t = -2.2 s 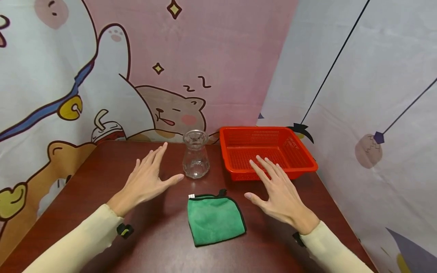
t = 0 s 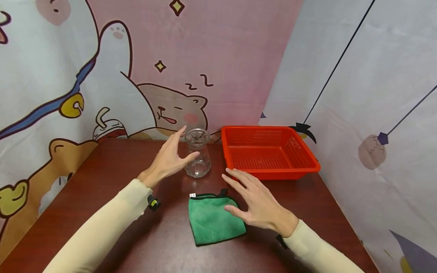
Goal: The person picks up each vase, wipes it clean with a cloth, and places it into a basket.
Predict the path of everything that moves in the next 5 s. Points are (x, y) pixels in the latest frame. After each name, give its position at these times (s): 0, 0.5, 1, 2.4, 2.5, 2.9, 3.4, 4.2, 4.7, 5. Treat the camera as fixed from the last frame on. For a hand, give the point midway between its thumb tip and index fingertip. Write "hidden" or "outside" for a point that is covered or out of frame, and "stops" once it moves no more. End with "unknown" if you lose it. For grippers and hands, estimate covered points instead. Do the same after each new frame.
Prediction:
green cloth with black trim: (216, 219) (216, 219) (216, 219) (216, 219) (216, 219) (211, 216) (209, 215) (209, 210) (211, 202) (214, 194)
right hand: (228, 193) (221, 199) (214, 207) (207, 225) (207, 224) (207, 221) (208, 219) (211, 209) (213, 199) (214, 190)

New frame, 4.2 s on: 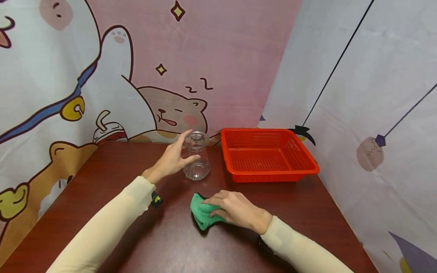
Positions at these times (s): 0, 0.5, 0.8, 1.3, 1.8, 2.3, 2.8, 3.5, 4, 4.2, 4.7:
green cloth with black trim: (209, 212) (212, 204) (215, 196) (218, 184) (218, 166) (210, 164) (206, 165) (205, 178) (207, 186) stops
right hand: (211, 211) (213, 201) (214, 192) (220, 176) (223, 158) (214, 151) (211, 152) (209, 168) (212, 178) stops

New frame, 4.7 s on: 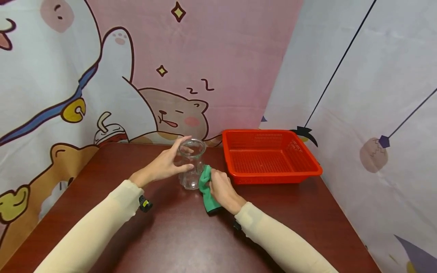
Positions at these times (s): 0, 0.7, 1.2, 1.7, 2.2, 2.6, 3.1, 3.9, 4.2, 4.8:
green cloth with black trim: (208, 189) (209, 188) (207, 185) (205, 178) (206, 170) (206, 166) (205, 166) (205, 166) (205, 167) (205, 171)
right hand: (216, 181) (214, 177) (213, 169) (210, 163) (211, 156) (213, 152) (213, 152) (211, 153) (211, 153) (210, 160)

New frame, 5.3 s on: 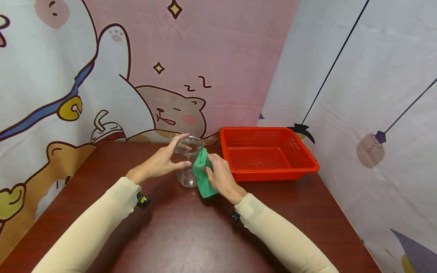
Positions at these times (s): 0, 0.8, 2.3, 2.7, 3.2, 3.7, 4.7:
green cloth with black trim: (203, 174) (204, 181) (205, 186) (204, 179) (203, 173) (203, 163) (202, 164)
right hand: (207, 161) (209, 171) (210, 174) (209, 163) (208, 157) (210, 149) (208, 153)

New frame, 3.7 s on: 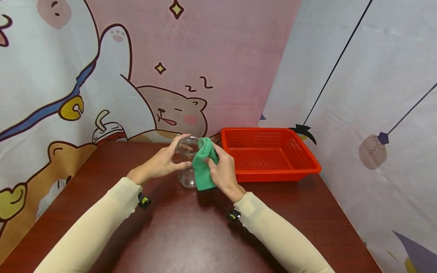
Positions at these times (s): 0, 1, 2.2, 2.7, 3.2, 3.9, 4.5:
green cloth with black trim: (204, 163) (203, 165) (205, 178) (206, 184) stops
right hand: (211, 149) (209, 153) (210, 168) (212, 174) stops

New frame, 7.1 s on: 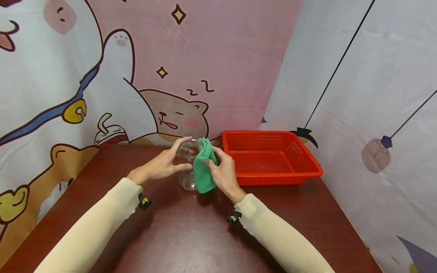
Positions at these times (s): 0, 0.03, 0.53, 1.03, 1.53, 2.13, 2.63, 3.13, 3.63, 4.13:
green cloth with black trim: (204, 165) (204, 165) (203, 169) (205, 176) (206, 184) (208, 190) (207, 191) (207, 191) (208, 189) (206, 181)
right hand: (209, 151) (209, 152) (209, 157) (211, 163) (212, 173) (215, 180) (215, 181) (215, 181) (215, 179) (212, 167)

